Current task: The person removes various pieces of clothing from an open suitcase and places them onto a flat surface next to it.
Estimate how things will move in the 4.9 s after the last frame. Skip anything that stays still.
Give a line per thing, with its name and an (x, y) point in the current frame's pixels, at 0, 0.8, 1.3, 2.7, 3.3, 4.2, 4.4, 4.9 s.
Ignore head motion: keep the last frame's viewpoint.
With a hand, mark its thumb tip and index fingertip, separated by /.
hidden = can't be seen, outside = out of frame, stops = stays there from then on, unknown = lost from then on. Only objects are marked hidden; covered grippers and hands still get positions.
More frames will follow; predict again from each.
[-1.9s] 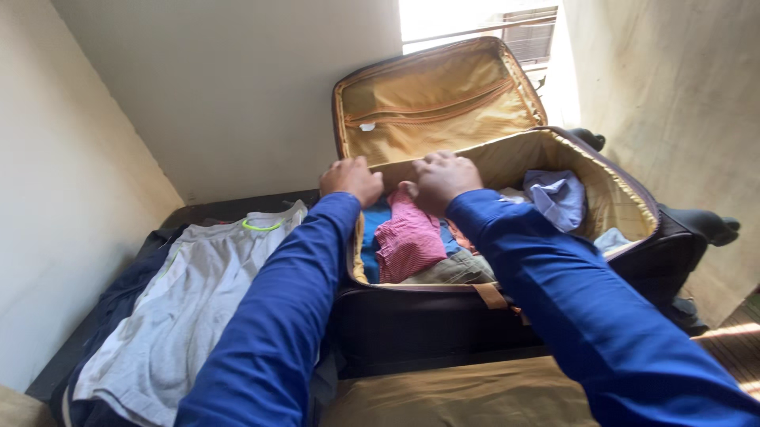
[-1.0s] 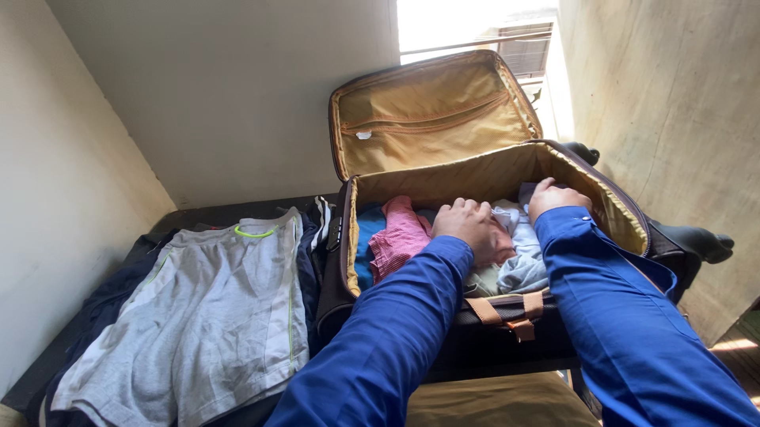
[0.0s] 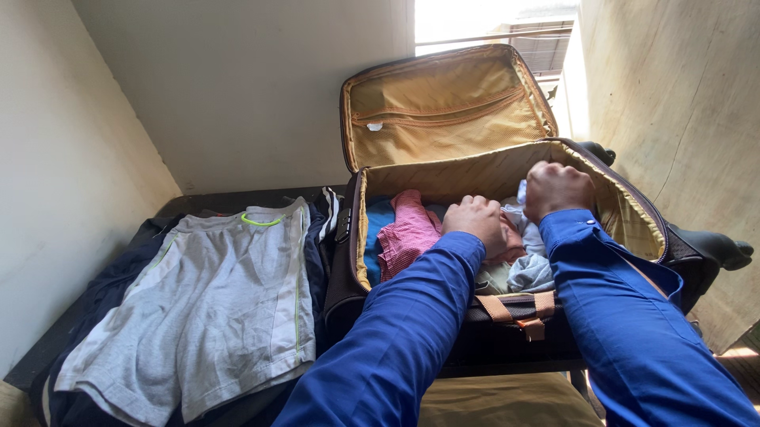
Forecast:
lavender T-shirt: (527, 196) (463, 197) (491, 210) (484, 200) (486, 201) (496, 166) (492, 149) (318, 115)
left hand: (505, 231)/(492, 211) (397, 166)/(381, 158) (463, 193)/(457, 175) (472, 176)/(471, 167) (492, 185)/(477, 174) (427, 149)/(392, 119) (423, 128)/(374, 85) (263, 89)/(168, 60)
right hand: (537, 193)/(546, 190) (518, 196)/(529, 178) (537, 175)/(548, 170) (497, 168)/(499, 163) (496, 176)/(497, 162) (576, 153)/(587, 147) (581, 126)/(635, 90) (395, 66)/(450, 2)

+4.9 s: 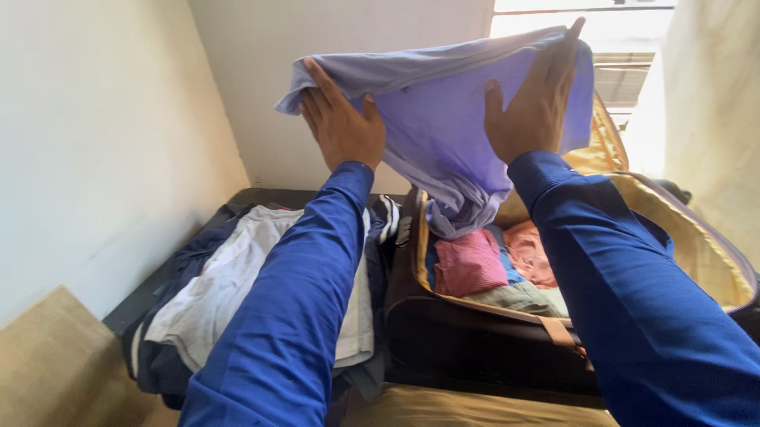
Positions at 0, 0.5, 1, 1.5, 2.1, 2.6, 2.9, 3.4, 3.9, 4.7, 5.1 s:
lavender T-shirt: (442, 125) (271, 120) (231, 129) (314, 245) (318, 252) stops
pink checked boxer shorts: (469, 263) (469, 263) (469, 263) (469, 263) (469, 263) (469, 263) (467, 253) (469, 255) (505, 200) (506, 226) (503, 237)
left hand: (369, 96)/(302, 65) (223, 84)/(118, 73) outside (270, 205)/(238, 184) (426, 189)/(396, 164) (524, 243)/(504, 203) (516, 256)/(490, 199) (496, 245)/(472, 202) (513, 158)/(501, 130) (525, 165)/(544, 177) (522, 206)/(530, 182)
right hand: (495, 88)/(562, 35) (342, 100)/(378, 42) (312, 68)/(368, 10) (361, 214)/(379, 190) (436, 202)/(453, 192) (543, 228)/(555, 224) (527, 242)/(545, 235) (533, 245)/(545, 232) (555, 191)/(562, 193) (533, 195)/(549, 198) (539, 205)/(540, 184)

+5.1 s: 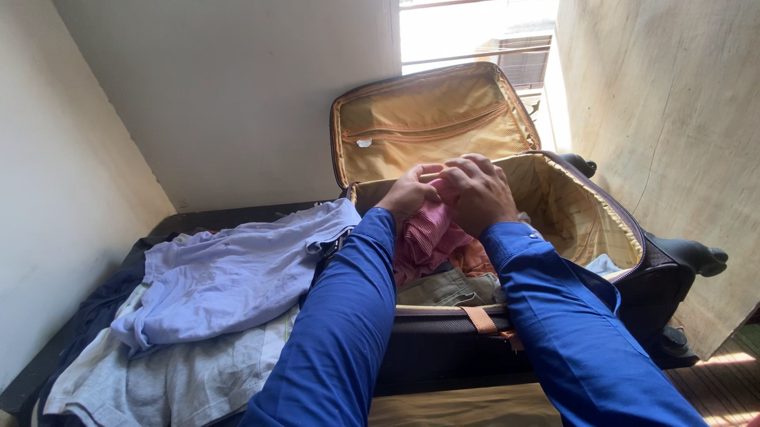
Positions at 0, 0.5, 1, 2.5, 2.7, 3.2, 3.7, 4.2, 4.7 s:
pink checked boxer shorts: (432, 225) (427, 203) (448, 209) (435, 226) (439, 227) (423, 224) (420, 222) (446, 219) (448, 210)
left hand: (437, 195)/(443, 169) (395, 160)/(407, 153) (433, 202)/(439, 155) (405, 183)/(404, 167) (429, 203)/(429, 166) (395, 144)/(387, 162) (378, 145)/(382, 151) (438, 200)/(421, 218) (445, 183)/(430, 157)
right hand: (448, 192)/(445, 172) (460, 181)/(467, 162) (488, 160)/(492, 156) (477, 185)/(466, 163) (468, 181)/(469, 168) (436, 186)/(450, 173) (442, 189)/(439, 169) (500, 150)/(509, 161) (497, 142)/(503, 146)

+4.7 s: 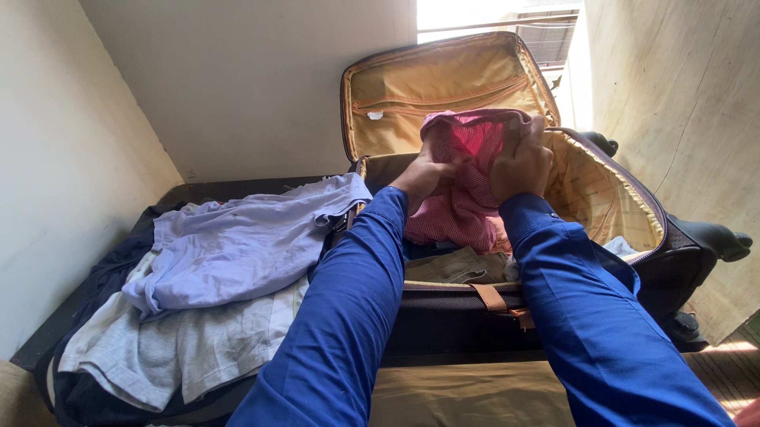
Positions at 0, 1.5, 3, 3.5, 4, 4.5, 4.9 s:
pink checked boxer shorts: (469, 184) (448, 184) (452, 153) (352, 118) (134, 137) (196, 185) (158, 183)
left hand: (460, 160)/(444, 134) (381, 132)/(378, 127) (412, 145)/(374, 79) (300, 98)/(239, 29) (64, 80)/outside (162, 146)/(161, 145) (79, 134)/(68, 127)
right hand: (519, 117)/(524, 122) (535, 137)/(538, 131) (483, 128)/(541, 66) (385, 93)/(421, 18) (213, 155)/(218, 68) (148, 148)/(152, 43) (186, 141)/(202, 46)

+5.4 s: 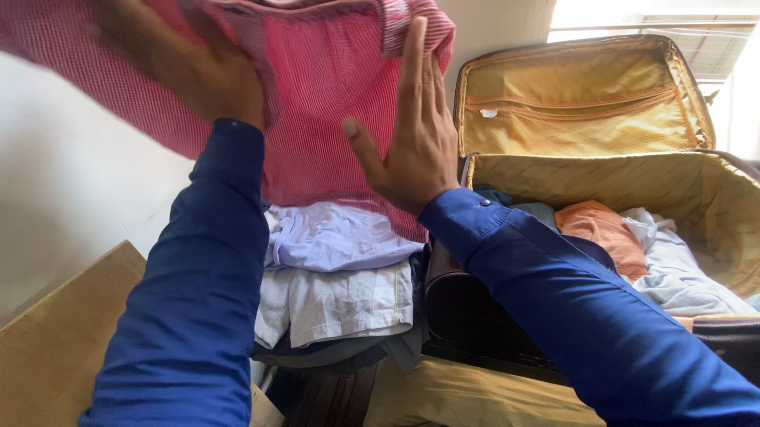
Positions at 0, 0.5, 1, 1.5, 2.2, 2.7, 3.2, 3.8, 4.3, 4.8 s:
pink checked boxer shorts: (303, 101) (362, 226) (347, 228) (338, 230) stops
olive green cargo shorts: (615, 292) (615, 292) (615, 292) (615, 292) (615, 292) (615, 292) (672, 331) (690, 310) (681, 225) (633, 239)
left hand: (194, 10)/outside (348, 214)/(329, 192) (279, 177)/(273, 188) (493, 141)/(472, 129) (569, 232)/(568, 223) (598, 273)/(593, 269) (565, 302)/(562, 301) (586, 284)/(571, 264) (602, 200)/(583, 183) (538, 223)/(533, 214)
right hand: (348, 123)/(418, 46) (397, 226)/(413, 201) (443, 199)/(458, 187) (553, 182)/(568, 179) (592, 270)/(606, 279) (611, 293)/(598, 284) (621, 325)/(613, 312) (625, 264)/(625, 253) (678, 197)/(687, 190) (662, 234)/(641, 194)

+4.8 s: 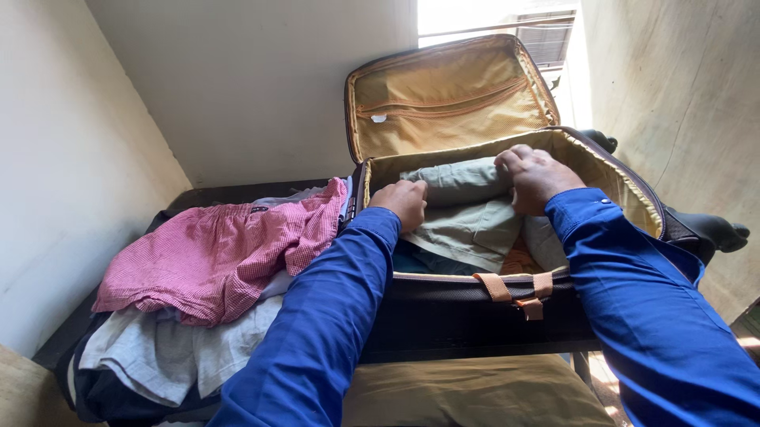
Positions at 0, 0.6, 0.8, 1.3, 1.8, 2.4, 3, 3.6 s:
olive green cargo shorts: (465, 208) (474, 198) (467, 192) (456, 191) (460, 188) (450, 188) (459, 194) (458, 205)
left hand: (423, 206)/(418, 199) (421, 188)/(428, 150) (420, 171)/(404, 139) (396, 147)/(382, 148) (419, 158)/(397, 134) (381, 135)/(386, 155) (460, 171)/(442, 167) (458, 178)/(449, 160)
right hand: (517, 196)/(496, 165) (521, 132)/(518, 134) (534, 132)/(536, 127) (502, 154)/(502, 129) (519, 136)/(528, 128) (489, 166)/(486, 141) (476, 163)/(483, 149) (464, 188)/(463, 176)

